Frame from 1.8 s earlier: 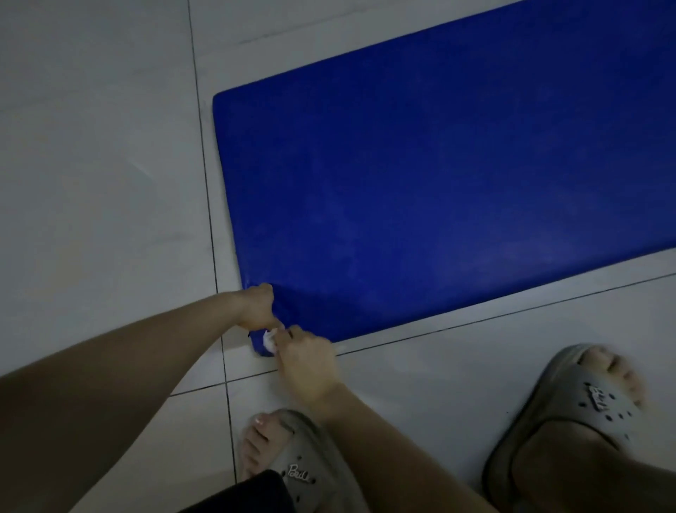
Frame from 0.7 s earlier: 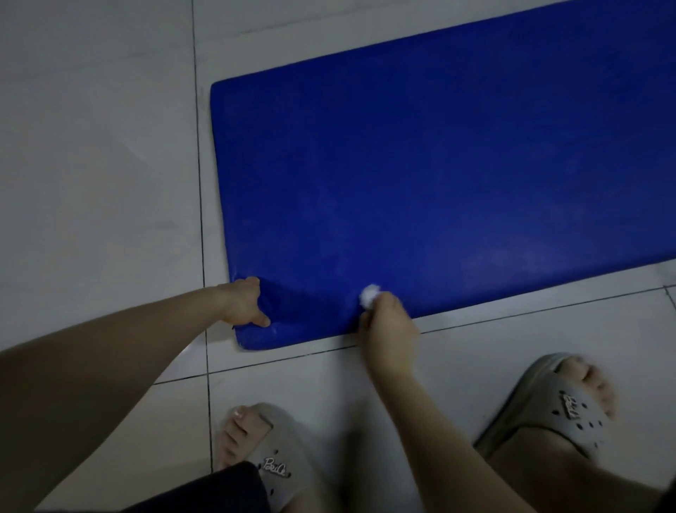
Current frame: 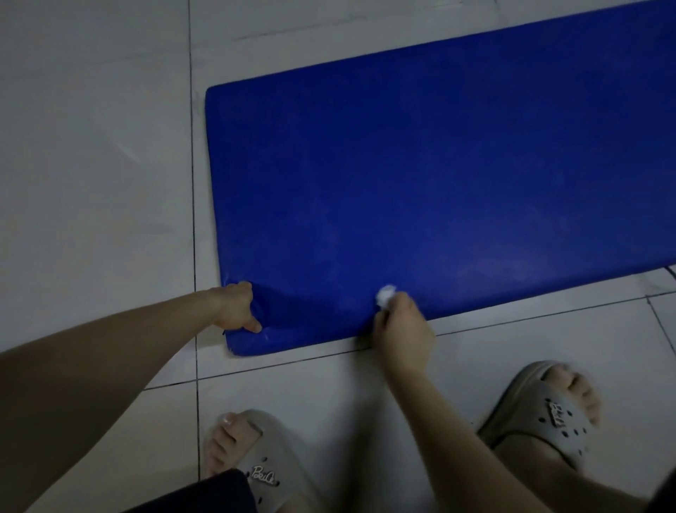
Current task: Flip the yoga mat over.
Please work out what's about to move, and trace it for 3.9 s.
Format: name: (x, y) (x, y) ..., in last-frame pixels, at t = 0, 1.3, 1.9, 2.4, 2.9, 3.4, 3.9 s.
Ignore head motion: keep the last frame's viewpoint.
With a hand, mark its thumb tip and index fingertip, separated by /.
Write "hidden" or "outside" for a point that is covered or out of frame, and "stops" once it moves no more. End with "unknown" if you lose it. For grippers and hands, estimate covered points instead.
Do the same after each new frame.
blue yoga mat: (450, 169) (490, 169) (448, 170) stops
crumpled white wet wipe: (386, 296) (457, 287) (331, 302) (421, 292) (451, 288) (384, 297) (326, 307)
left hand: (266, 327)/(249, 299) (342, 319)/(335, 326) (323, 320)/(301, 293) (322, 319)/(304, 282) stops
right hand: (385, 305)/(389, 305) (460, 293)/(462, 296) (334, 304)/(343, 305) (424, 295)/(425, 297) (449, 288)/(456, 291) (387, 297)/(396, 301) (331, 308)/(339, 314)

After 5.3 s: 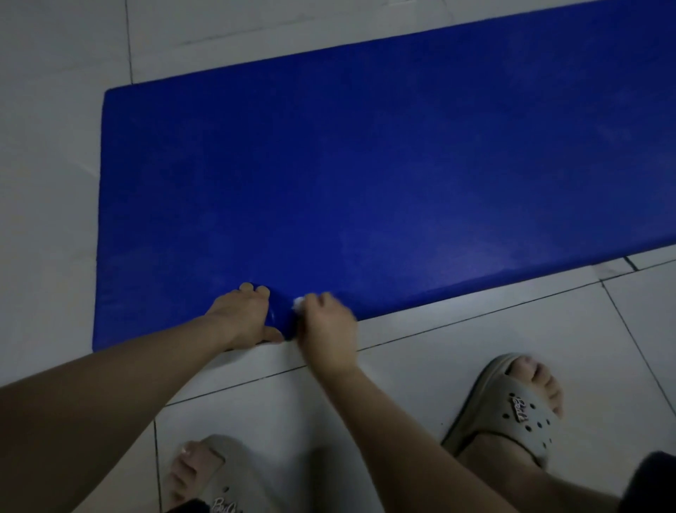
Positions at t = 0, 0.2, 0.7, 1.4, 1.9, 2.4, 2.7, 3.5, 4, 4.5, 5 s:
blue yoga mat: (399, 169) (399, 169) (399, 169) (409, 172) (370, 194) (361, 186) stops
crumpled white wet wipe: (299, 306) (309, 321) (311, 307) (424, 283) (318, 315) (403, 298) (303, 314) (382, 297) (305, 321) (402, 291) (444, 283)
left hand: (287, 332)/(263, 299) (287, 333)/(263, 299) (285, 333)/(263, 298) (351, 308)/(343, 312) (266, 339)/(250, 344) (307, 334)/(291, 312) (308, 331)/(291, 311) (307, 335)/(292, 310) (310, 330)/(292, 309) (307, 334)/(293, 308) (308, 335)/(293, 309)
right hand: (303, 311)/(308, 315) (318, 327)/(321, 323) (313, 314)/(314, 316) (433, 286)/(434, 287) (320, 319)/(326, 321) (409, 305)/(409, 311) (310, 332)/(311, 330) (387, 299)/(394, 303) (306, 332)/(311, 334) (398, 303)/(404, 298) (444, 284)/(449, 296)

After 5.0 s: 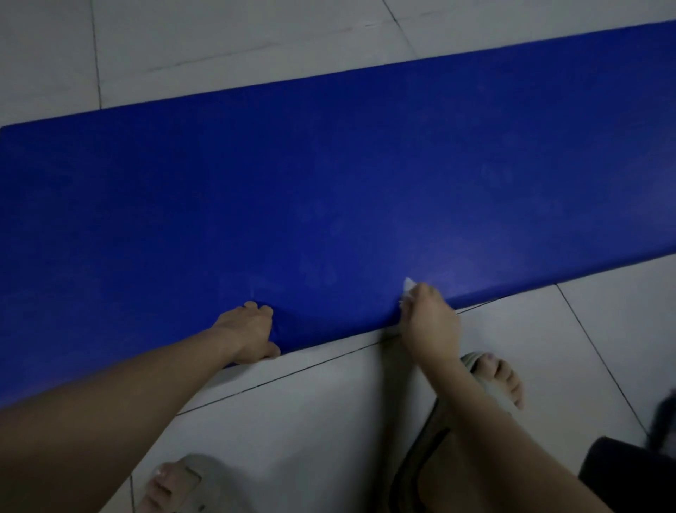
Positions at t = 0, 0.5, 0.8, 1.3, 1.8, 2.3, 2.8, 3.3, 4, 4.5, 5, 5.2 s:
blue yoga mat: (333, 201) (333, 201) (333, 201) (333, 201) (334, 201) (318, 211) stops
crumpled white wet wipe: (409, 288) (304, 318) (424, 291) (364, 312) (434, 298) (369, 322) (310, 335) (345, 319) (322, 329) (394, 308) (433, 302) (371, 316)
left hand: (282, 346)/(267, 322) (282, 345)/(266, 321) (282, 345)/(267, 321) (282, 345)/(268, 321) (310, 342)/(291, 336) (234, 355)/(223, 366) (284, 361)/(269, 342) (285, 357)/(270, 335) (286, 356)/(269, 336) (285, 357)/(271, 336) (303, 346)/(275, 335) (302, 346)/(274, 335)
right hand: (408, 289)/(414, 300) (304, 330)/(311, 329) (419, 297)/(428, 301) (363, 318)/(368, 322) (429, 296)/(436, 302) (370, 318)/(372, 329) (313, 339)/(323, 339) (338, 325)/(342, 331) (320, 341)/(325, 340) (394, 314)/(396, 322) (433, 308)/(436, 316) (367, 325)/(370, 330)

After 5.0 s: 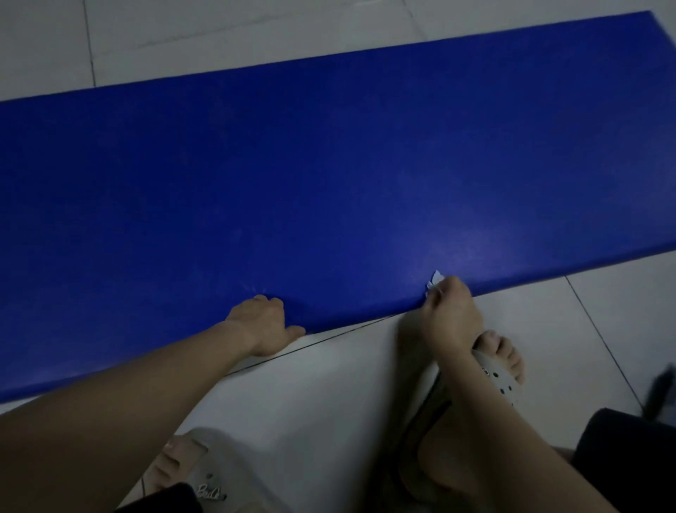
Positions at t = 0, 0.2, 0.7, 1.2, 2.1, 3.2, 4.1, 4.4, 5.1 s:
blue yoga mat: (319, 190) (319, 190) (319, 190) (319, 190) (333, 190) (298, 195) (313, 186) stops
crumpled white wet wipe: (435, 280) (373, 295) (431, 281) (369, 297) (407, 282) (310, 299) (328, 295) (401, 280) (432, 280)
left hand: (305, 324)/(278, 314) (304, 324)/(276, 314) (304, 323)/(277, 313) (304, 322)/(278, 311) (309, 318)/(291, 314) (221, 324)/(207, 326) (300, 315)/(285, 293) stops
right hand: (435, 287)/(438, 295) (369, 304)/(371, 308) (431, 287)/(434, 296) (371, 297)/(379, 308) (412, 287)/(415, 291) (313, 300)/(322, 308) (330, 294)/(335, 302) (400, 286)/(402, 289) (435, 286)/(438, 287)

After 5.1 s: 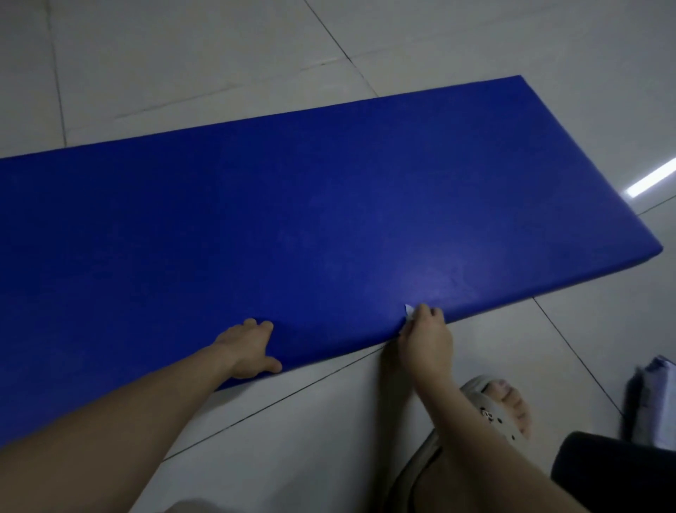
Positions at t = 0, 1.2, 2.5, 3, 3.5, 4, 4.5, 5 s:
blue yoga mat: (285, 235) (285, 235) (285, 235) (292, 232) (284, 226) (233, 234) (242, 228) (242, 228)
crumpled white wet wipe: (409, 312) (308, 335) (373, 324) (439, 314) (436, 302) (325, 337) (365, 306) (269, 319)
left hand: (284, 362)/(269, 341) (284, 363)/(268, 340) (299, 358)/(283, 342) (317, 345)/(319, 352) (298, 335)/(299, 347) (224, 368)/(209, 362) (267, 350)/(256, 338) (270, 342)/(268, 330)
right hand: (412, 318)/(415, 318) (315, 337)/(320, 339) (375, 325)/(375, 330) (437, 311)/(444, 313) (435, 299)/(441, 301) (327, 336)/(333, 338) (367, 310)/(370, 308) (273, 340)/(267, 325)

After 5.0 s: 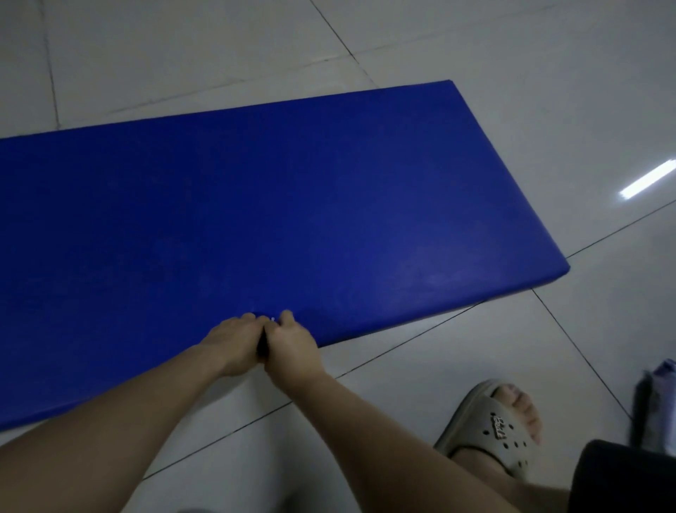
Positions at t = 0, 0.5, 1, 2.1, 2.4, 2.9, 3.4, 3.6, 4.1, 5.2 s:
crumpled white wet wipe: (271, 322) (353, 318) (321, 320) (341, 320) (276, 327) (302, 321) (385, 308) (335, 324) (275, 335) (416, 299)
left hand: (273, 345)/(271, 332) (273, 352)/(261, 339) (272, 352)/(261, 339) (273, 351)/(265, 335) (275, 350)/(265, 336) (274, 351)/(265, 334) (273, 351)/(265, 336) (272, 350)/(265, 335) (277, 349)/(265, 335) (356, 338)/(336, 316)
right hand: (276, 343)/(270, 328) (354, 312)/(360, 318) (321, 341)/(330, 335) (336, 325)/(343, 326) (289, 333)/(289, 326) (303, 332)/(305, 334) (388, 306)/(394, 313) (342, 322)/(343, 324) (279, 351)/(279, 350) (414, 302)/(418, 305)

